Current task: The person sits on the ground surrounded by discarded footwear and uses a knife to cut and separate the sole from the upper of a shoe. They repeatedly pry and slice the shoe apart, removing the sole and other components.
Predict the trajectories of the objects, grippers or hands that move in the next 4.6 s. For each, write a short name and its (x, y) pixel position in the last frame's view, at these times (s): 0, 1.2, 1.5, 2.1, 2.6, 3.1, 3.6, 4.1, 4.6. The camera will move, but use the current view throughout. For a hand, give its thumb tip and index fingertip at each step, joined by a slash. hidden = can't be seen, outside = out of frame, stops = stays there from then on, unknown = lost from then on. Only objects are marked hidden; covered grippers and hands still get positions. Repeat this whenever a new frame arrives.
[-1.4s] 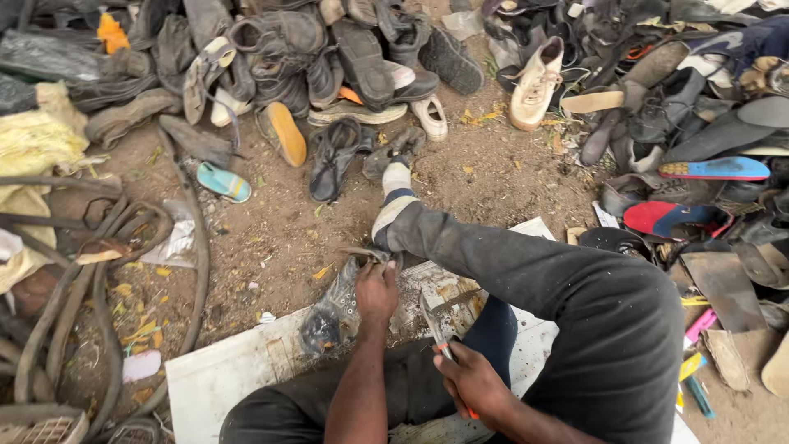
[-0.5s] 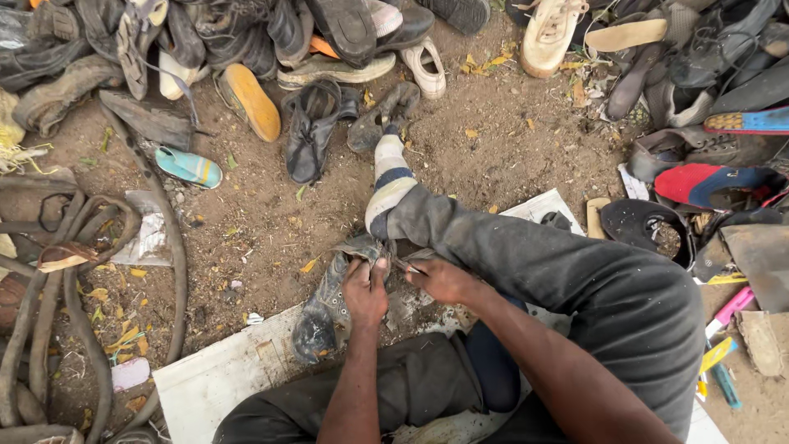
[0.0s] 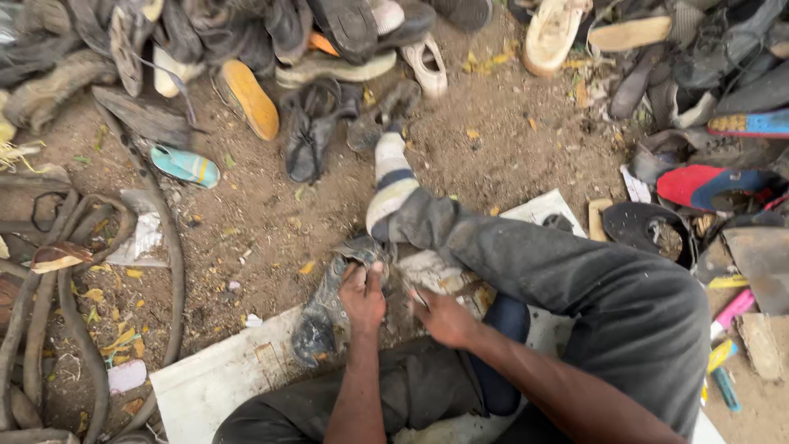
orange-handled knife: (418, 297) (408, 337) (405, 327) (398, 295) (402, 316) (395, 361) (402, 351) (398, 360) (445, 357)
worn grey shoe upper: (327, 305) (323, 300) (350, 278) (361, 285) (360, 276) (343, 280) (344, 285) (347, 288) (362, 280)
brown rubber shoe sole: (334, 312) (331, 309) (351, 294) (372, 297) (377, 290) (366, 291) (367, 294) stops
left hand: (378, 264)/(370, 285) (381, 275)/(365, 274) (395, 270)/(367, 272) (370, 261)/(370, 267) (359, 265)/(353, 258) (336, 261)/(330, 257) (335, 261)/(322, 264) (336, 265)/(332, 265) (406, 295)/(356, 266)
right hand: (406, 296)/(410, 288) (403, 342)/(407, 345) (401, 334)/(407, 329) (395, 301)/(403, 302) (397, 340)/(406, 321) (404, 392)/(409, 392) (399, 366)/(406, 367) (395, 377)/(399, 387) (442, 373)/(450, 369)

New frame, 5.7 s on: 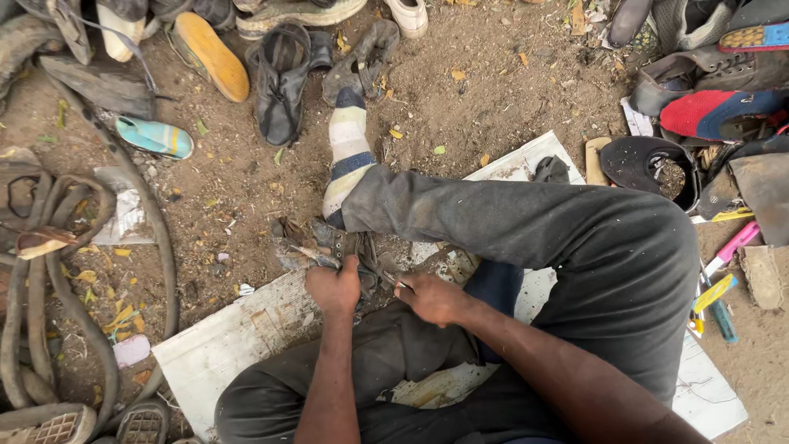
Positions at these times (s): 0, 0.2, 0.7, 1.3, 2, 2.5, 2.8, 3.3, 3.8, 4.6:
orange-handled knife: (398, 282) (396, 294) (390, 303) (382, 305) (421, 281) (422, 283) (421, 282) (421, 277) (423, 278) (429, 284)
worn grey shoe upper: (330, 253) (320, 258) (318, 257) (308, 264) (337, 243) (334, 244) (338, 242) (334, 241) (339, 241) (315, 261)
brown rubber shoe sole: (362, 261) (357, 265) (352, 264) (346, 267) (346, 259) (342, 259) (346, 256) (345, 257) (350, 257) (353, 267)
left hand: (351, 255)/(338, 272) (347, 260)/(336, 267) (333, 268)/(317, 259) (324, 272)/(309, 262) (373, 271)/(317, 249) (376, 303)/(365, 278) (381, 296)/(367, 281) (365, 290)/(363, 292) (390, 281)/(376, 279) (349, 284)/(352, 276)
right hand: (398, 295)/(401, 298) (385, 303)/(387, 292) (392, 323)/(394, 309) (383, 316)/(387, 321) (417, 293)/(423, 273) (420, 293)/(429, 277) (417, 294)/(424, 267) (419, 290)/(425, 265) (421, 290)/(428, 275) (426, 297)/(429, 278)

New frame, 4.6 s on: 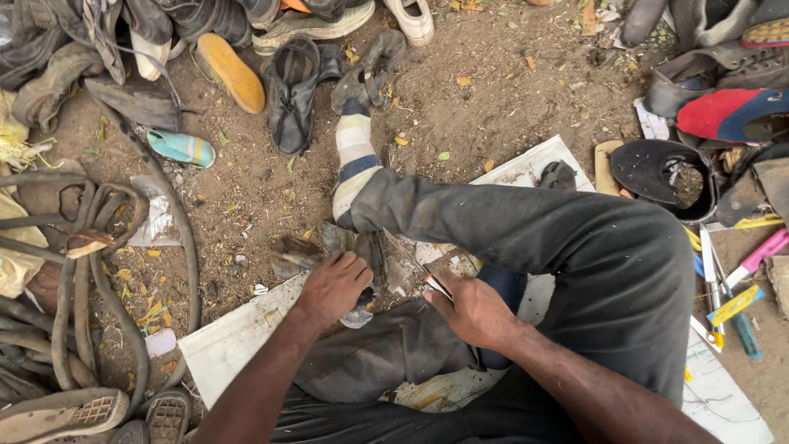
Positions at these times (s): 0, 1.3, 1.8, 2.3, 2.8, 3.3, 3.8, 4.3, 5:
orange-handled knife: (434, 284) (422, 303) (420, 309) (413, 313) (414, 319) (411, 301) (387, 333) (386, 323) (393, 309)
worn grey shoe upper: (327, 259) (345, 274) (359, 277) (357, 272) (358, 277) (353, 271) (319, 286) (327, 292) (295, 262)
brown rubber shoe sole: (364, 265) (359, 262) (358, 267) (353, 262) (360, 266) (355, 255) (345, 263) (345, 272) (328, 275)
left hand: (359, 282)/(363, 274) (366, 281)/(357, 272) (373, 284)/(363, 278) (373, 278)/(361, 275) (372, 278)/(363, 273) (361, 279)/(354, 271) (298, 280)/(307, 264) (340, 291)/(330, 272) (314, 277)/(298, 250)
right hand: (430, 296)/(435, 278) (419, 322)/(426, 325) (414, 328)/(424, 326) (404, 324)/(412, 324) (407, 326)/(415, 315) (409, 327)/(414, 321) (394, 352)/(408, 341) (388, 342)/(389, 313) (389, 322)/(388, 286)

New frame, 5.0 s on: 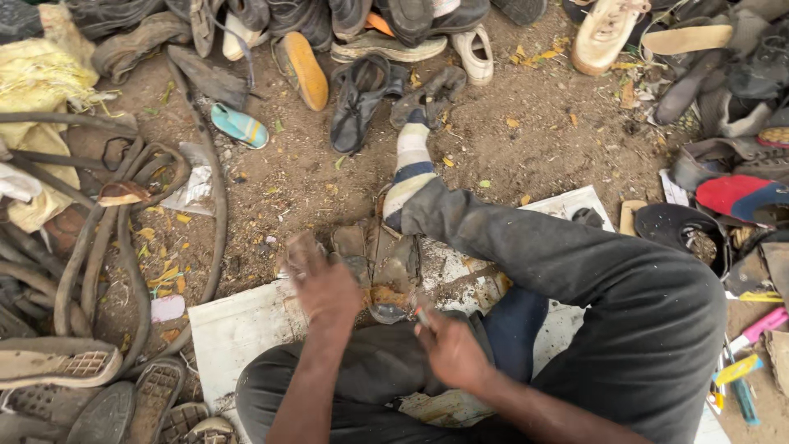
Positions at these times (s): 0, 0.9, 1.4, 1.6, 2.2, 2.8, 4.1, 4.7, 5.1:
orange-handled knife: (423, 316) (405, 293) (384, 242) (381, 241) (391, 298) (387, 301) (453, 289) (436, 283) (435, 280)
worn grey shoe upper: (330, 259) (334, 252) (338, 238) (340, 239) (338, 246) (318, 274) hidden hidden hidden
left hand: (347, 276)/(334, 248) (352, 250)/(325, 228) (355, 232)/(346, 239) (357, 233)/(348, 241) (337, 245)/(331, 247) (312, 268)/(311, 276) (440, 230)/(443, 215) (407, 284)/(399, 281) (412, 288)/(404, 289)
right hand: (418, 327)/(419, 294) (414, 313)/(412, 299) (390, 258)/(392, 240) (382, 252)/(383, 235) (394, 293)/(390, 281) (402, 320)/(406, 314) (452, 304)/(448, 278) (447, 306)/(440, 276) (447, 302)/(443, 273)

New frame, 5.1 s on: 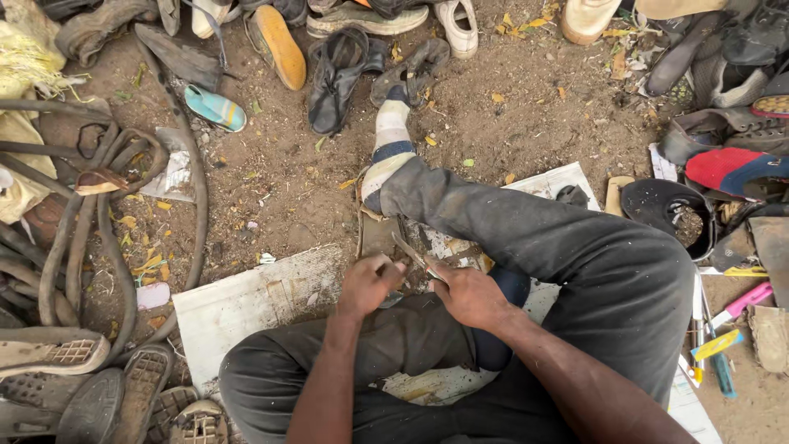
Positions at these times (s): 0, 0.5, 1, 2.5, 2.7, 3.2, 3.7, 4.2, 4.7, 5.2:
orange-handled knife: (422, 261) (427, 261) (422, 257) (414, 267) (417, 272) (396, 256) (402, 243) (397, 252) (414, 295) (352, 288)
brown rubber shoe sole: (380, 244) (379, 247) (365, 251) (368, 210) (367, 209) (367, 204) (373, 245) (360, 219) (298, 223) (335, 233)
dirty brown insole: (380, 238) (380, 238) (380, 238) (348, 204) (342, 209) (344, 205) (526, 73) (738, 151) stops
small tan scrap: hidden hidden (281, 209) (328, 191) stops
left hand: (400, 269)/(392, 271) (377, 260)/(370, 269) (294, 195)/(299, 199) (354, 247)/(339, 224) (348, 242)/(331, 225) (360, 243)/(337, 217) (432, 135)/(413, 62) (332, 247)/(331, 261) (316, 257)/(324, 268) (327, 237)/(318, 242)
right hand: (432, 284)/(430, 254) (434, 282)/(433, 250) (433, 285)/(430, 256) (404, 274)/(405, 271) (408, 275)/(407, 269) (395, 269)/(390, 246) (397, 260)/(397, 240) (397, 267)/(398, 246) (418, 288)/(420, 271) (361, 305)/(357, 281)

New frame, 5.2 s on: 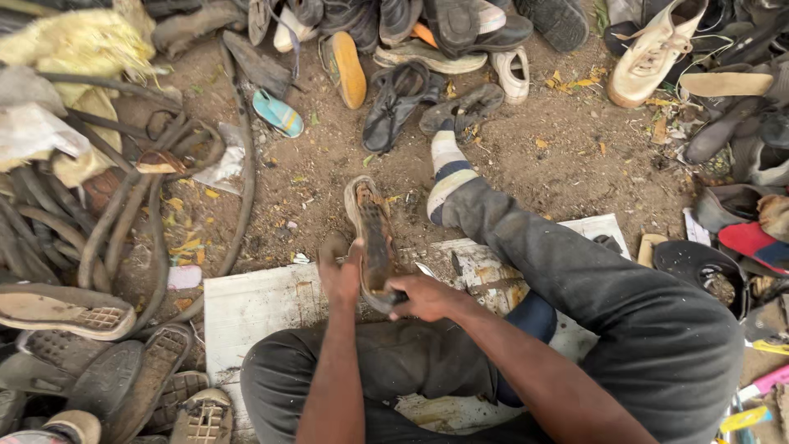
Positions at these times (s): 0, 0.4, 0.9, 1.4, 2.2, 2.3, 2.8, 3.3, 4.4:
orange-handled knife: (425, 270) (425, 270) (425, 270) (425, 270) hidden hidden hidden hidden (443, 299)
brown rubber shoe sole: (372, 242) (365, 239) (362, 230) (363, 237) (334, 250) (330, 251) (336, 246) (327, 242) (341, 246)
left hand: (363, 245)/(352, 248) (365, 235)/(346, 204) (367, 234)/(327, 225) (363, 223)/(326, 223) (324, 242)/(290, 256) (320, 245)/(288, 259) (344, 249)/(297, 249) (334, 245)/(285, 248) (400, 271)/(399, 261)
right hand: (389, 316)/(387, 292) (391, 307)/(393, 288) (400, 302)/(396, 292) (394, 310)/(394, 299) (396, 294)/(410, 261) (400, 284)/(414, 259) (401, 267)/(404, 269) (403, 268)/(405, 267) (440, 293)/(442, 291)

